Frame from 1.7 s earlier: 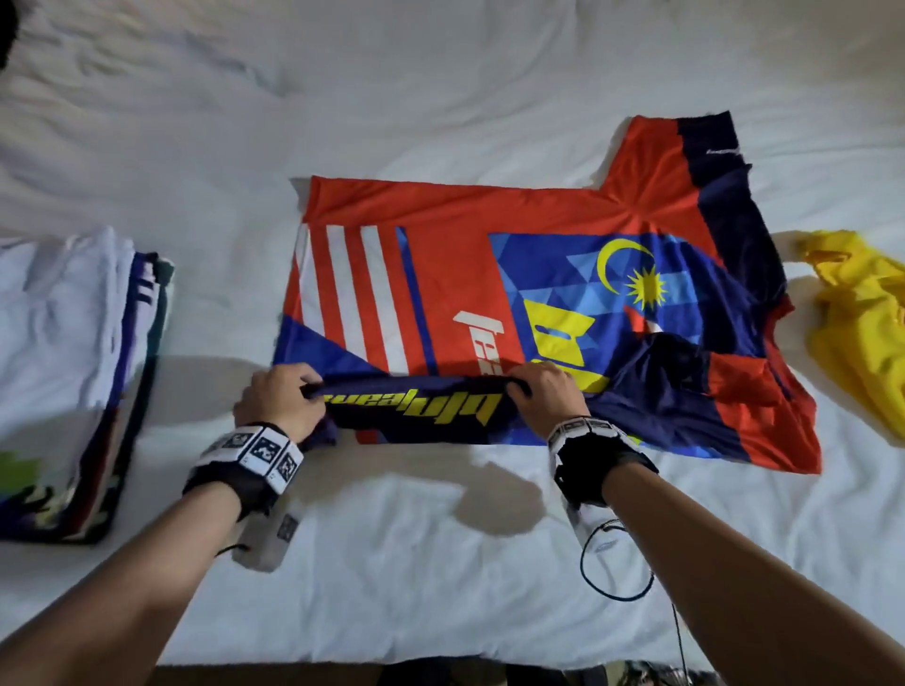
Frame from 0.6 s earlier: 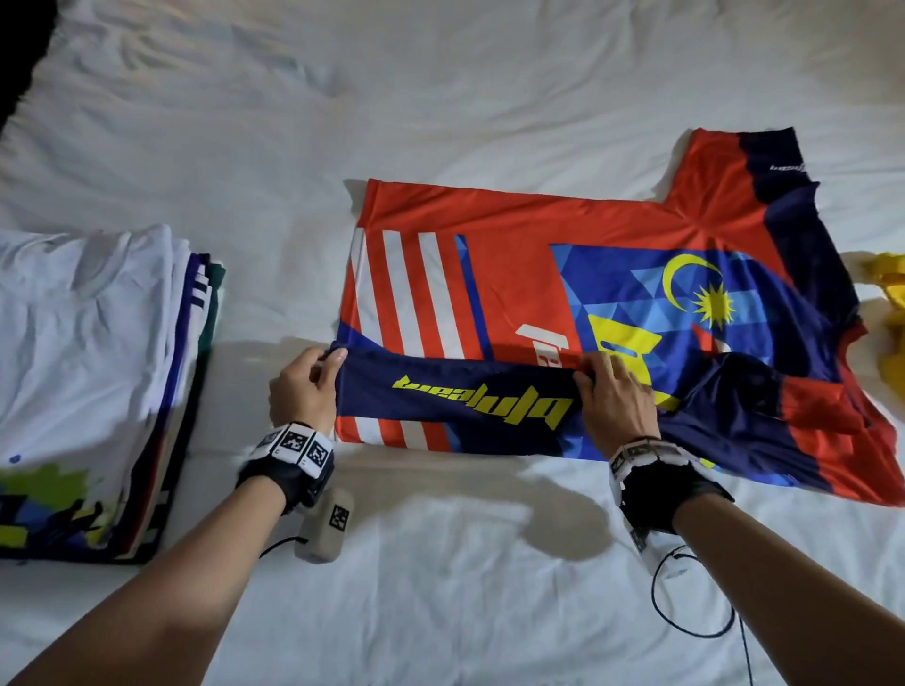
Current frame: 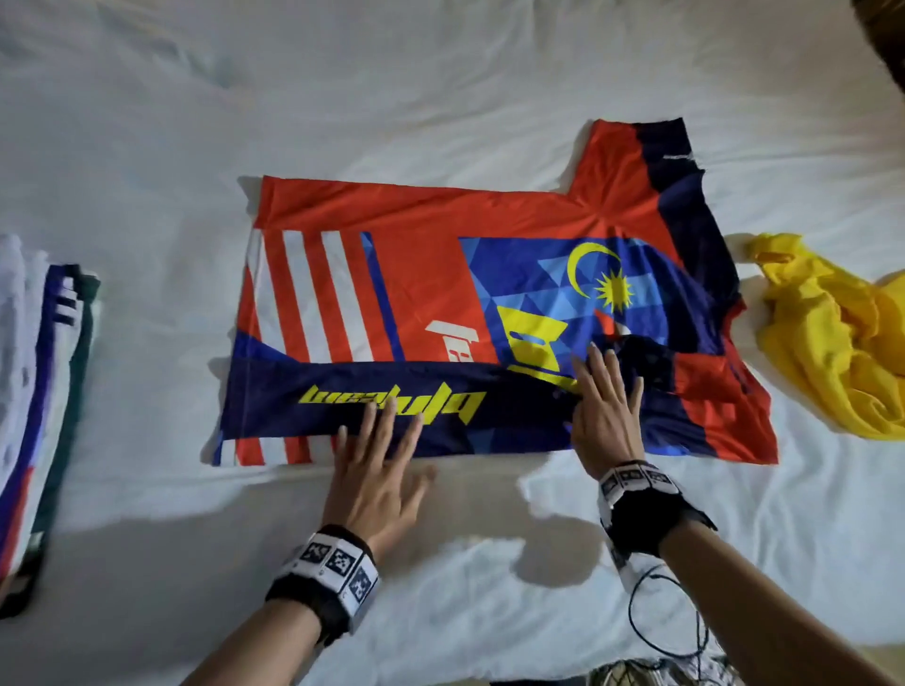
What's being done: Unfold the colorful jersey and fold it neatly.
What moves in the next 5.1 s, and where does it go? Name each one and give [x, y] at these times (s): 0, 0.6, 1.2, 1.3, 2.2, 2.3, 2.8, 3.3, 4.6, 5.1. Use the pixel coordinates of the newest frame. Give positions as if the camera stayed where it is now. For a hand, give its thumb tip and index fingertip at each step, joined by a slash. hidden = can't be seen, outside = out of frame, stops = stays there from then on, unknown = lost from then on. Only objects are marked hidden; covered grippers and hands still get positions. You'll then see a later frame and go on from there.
colorful red and blue jersey: [495, 328] [506, 321] [517, 322] [522, 320] [520, 320] [516, 319] [509, 320] [519, 319] [547, 312] [516, 320]
left hand: [429, 468]/[419, 419] [574, 481]/[554, 448] [625, 475]/[608, 424] [626, 476]/[605, 423] [620, 487]/[601, 409] [621, 487]/[601, 411] [629, 342]/[610, 309] [610, 316]/[597, 324] [644, 338]/[649, 338] [502, 385]/[500, 363]
right hand: [573, 409]/[574, 358] [675, 325]/[656, 279] [753, 425]/[763, 415] [752, 419]/[764, 409] [764, 439]/[754, 432] [764, 439]/[762, 437] [709, 367]/[701, 344] [732, 316]/[726, 298] [760, 355]/[751, 347] [600, 408]/[578, 383]

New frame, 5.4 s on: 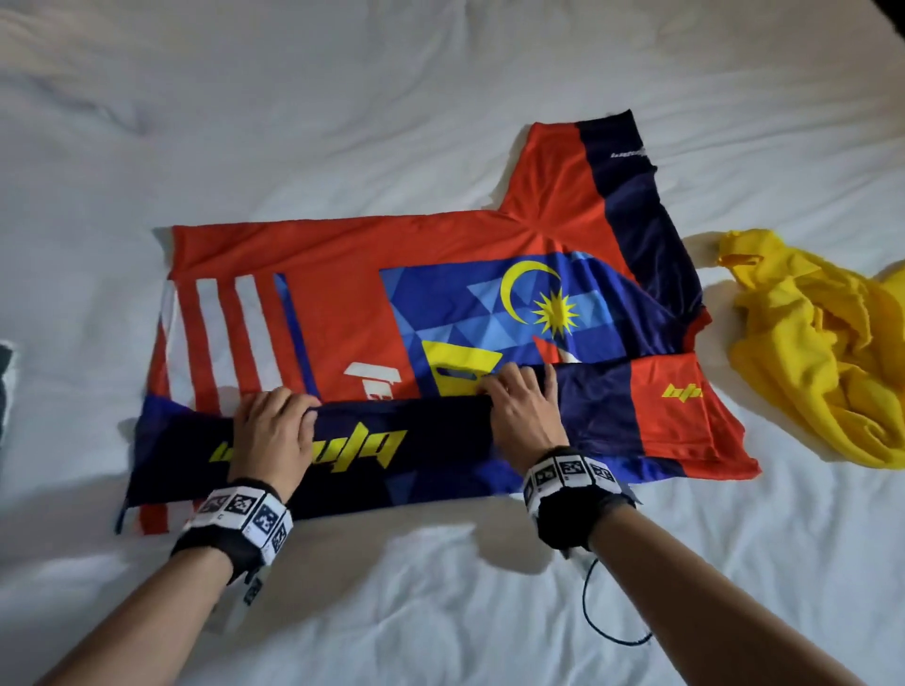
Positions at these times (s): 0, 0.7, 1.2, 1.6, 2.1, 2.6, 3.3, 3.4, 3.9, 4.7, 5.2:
colorful red and blue jersey: [424, 365] [423, 362] [420, 350] [414, 358] [441, 341] [439, 370] [445, 388] [448, 387] [438, 386] [447, 396] [432, 396]
left hand: [306, 414]/[309, 411] [287, 409]/[248, 384] [439, 236]/[432, 231] [436, 243]/[437, 220] [445, 239]/[446, 235] [461, 334]/[462, 335] [572, 447]/[563, 447] [575, 459]/[560, 455] [557, 332]/[544, 336] [272, 318]/[297, 286] [164, 416]/[175, 383]
right hand: [501, 412]/[484, 390] [452, 432]/[461, 386] [547, 168]/[534, 144] [561, 148]/[556, 117] [658, 195]/[664, 175] [612, 422]/[606, 411] [639, 449]/[621, 429] [659, 451]/[654, 441] [648, 329]/[674, 309] [395, 375]/[384, 337] [408, 394]/[403, 376]

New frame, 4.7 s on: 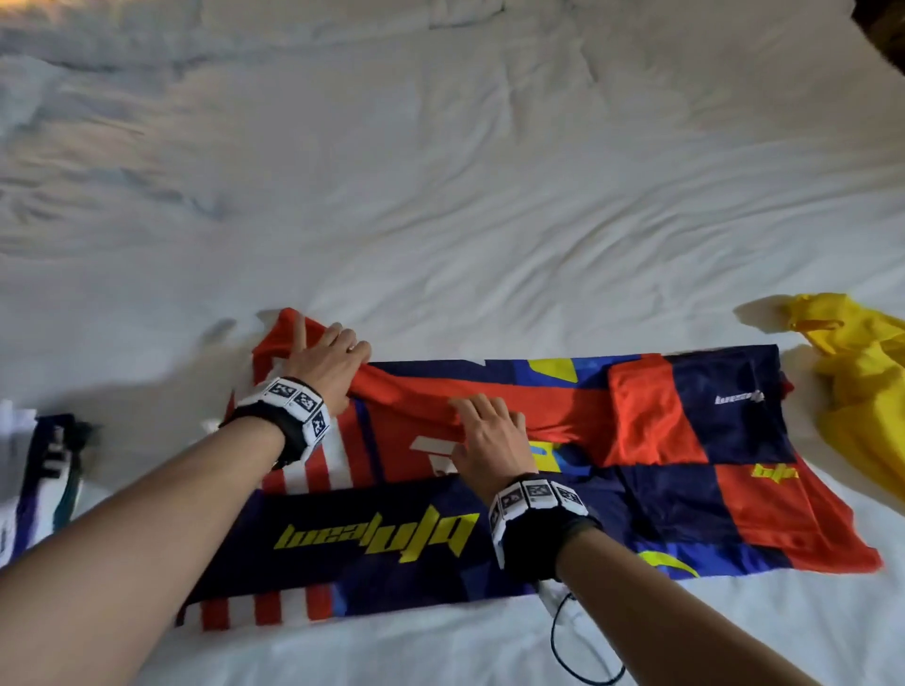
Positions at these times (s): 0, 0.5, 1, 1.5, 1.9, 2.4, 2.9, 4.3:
colorful red and blue jersey: [516, 474] [504, 476] [493, 477] [487, 480] [504, 476] [509, 479] [576, 475] [683, 480]
left hand: [338, 392]/[362, 359] [231, 495]/[244, 462] [253, 502]/[269, 462] [379, 495]/[384, 464] [299, 467]/[280, 433] [264, 411]/[273, 375] [374, 412]/[382, 401] [718, 352]/[688, 346]
right hand: [462, 451]/[449, 410] [475, 471]/[470, 451] [517, 487]/[502, 461] [570, 482]/[559, 457] [398, 532]/[420, 473] [221, 619]/[227, 584] [398, 527]/[408, 555] [856, 536]/[890, 551]

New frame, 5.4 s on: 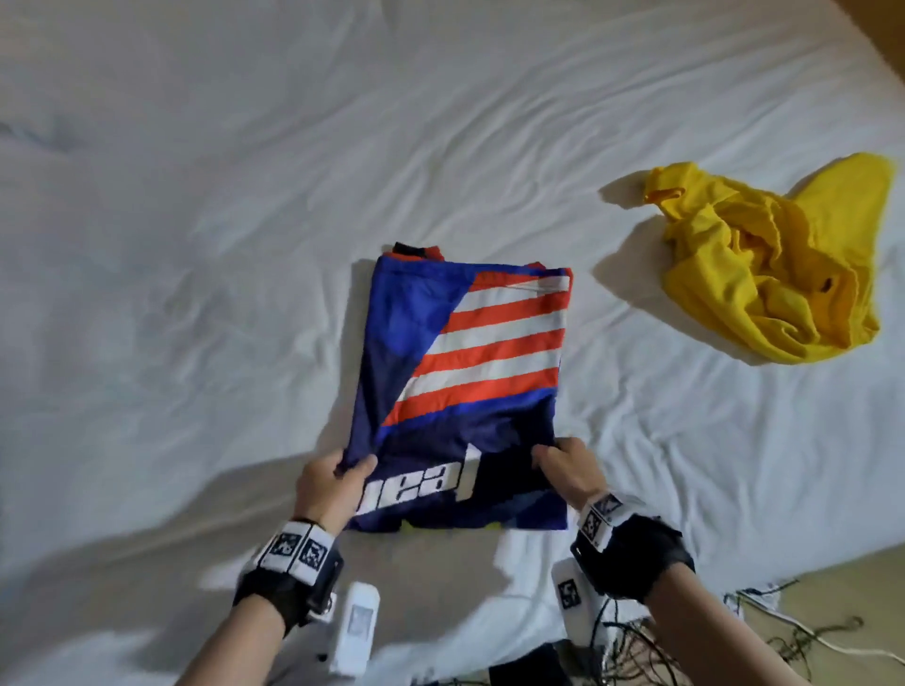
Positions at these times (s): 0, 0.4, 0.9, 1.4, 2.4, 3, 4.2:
colorful red and blue jersey: [462, 389] [472, 416] [474, 411] [466, 283] [423, 354] [426, 350] [432, 378]
left hand: [379, 457]/[365, 474] [451, 409]/[431, 357] [386, 320]/[374, 324] [376, 190]/[369, 166] [313, 484]/[331, 485] [340, 333]/[300, 311] [380, 477]/[369, 496]
right hand: [526, 452]/[531, 469] [466, 428]/[480, 372] [545, 326]/[568, 320] [560, 176]/[560, 180] [550, 463]/[527, 446] [492, 326]/[522, 286] [536, 414]/[551, 421]

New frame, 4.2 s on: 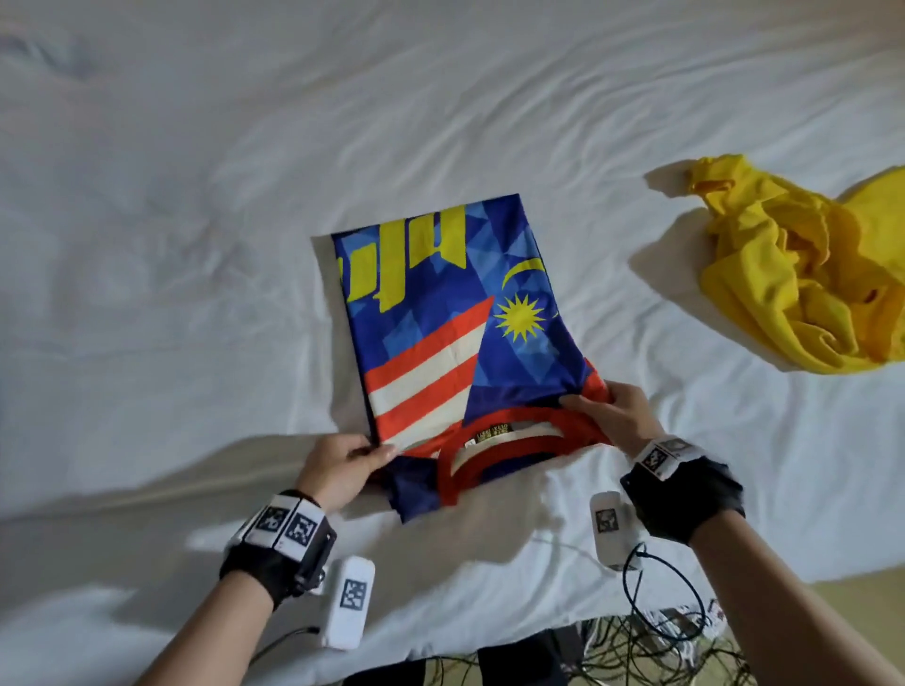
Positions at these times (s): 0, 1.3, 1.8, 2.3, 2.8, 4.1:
colorful red and blue jersey: [455, 354] [566, 320] [516, 297] [435, 298] [431, 414] [439, 413]
left hand: [393, 450]/[381, 467] [576, 228]/[563, 227] [430, 238]/[416, 233] [324, 311]/[311, 315] [360, 465]/[356, 467] [335, 472]/[329, 494]
right hand: [557, 400]/[573, 409] [678, 343]/[677, 371] [606, 298]/[620, 298] [445, 350]/[459, 373] [537, 466]/[529, 457] [537, 476]/[542, 489]

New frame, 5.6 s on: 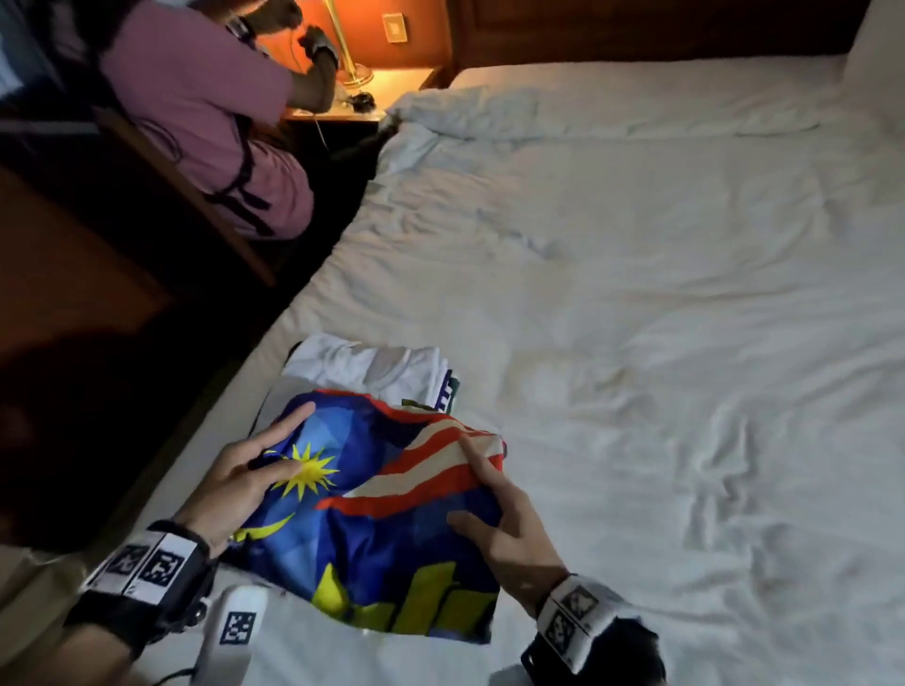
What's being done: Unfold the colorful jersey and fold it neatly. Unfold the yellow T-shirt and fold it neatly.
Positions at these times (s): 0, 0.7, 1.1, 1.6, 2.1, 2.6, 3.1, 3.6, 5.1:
colorful red and blue jersey: [375, 502] [320, 429] [314, 434] [311, 464] [318, 464] [329, 457] [320, 457] [321, 453] hidden
left hand: [307, 467]/[320, 408] [238, 435]/[235, 459] [235, 452]/[243, 439] [234, 484]/[216, 511] [270, 368]/[260, 400] [281, 366]/[266, 367] [227, 497]/[218, 493] [414, 431]/[411, 420] unknown
right hand: [452, 516]/[461, 439] [363, 483]/[400, 452] [351, 494]/[364, 490] [352, 539]/[370, 523] [381, 418]/[413, 415] [409, 389]/[434, 379] [327, 569]/[362, 541] [500, 520]/[503, 507] unknown

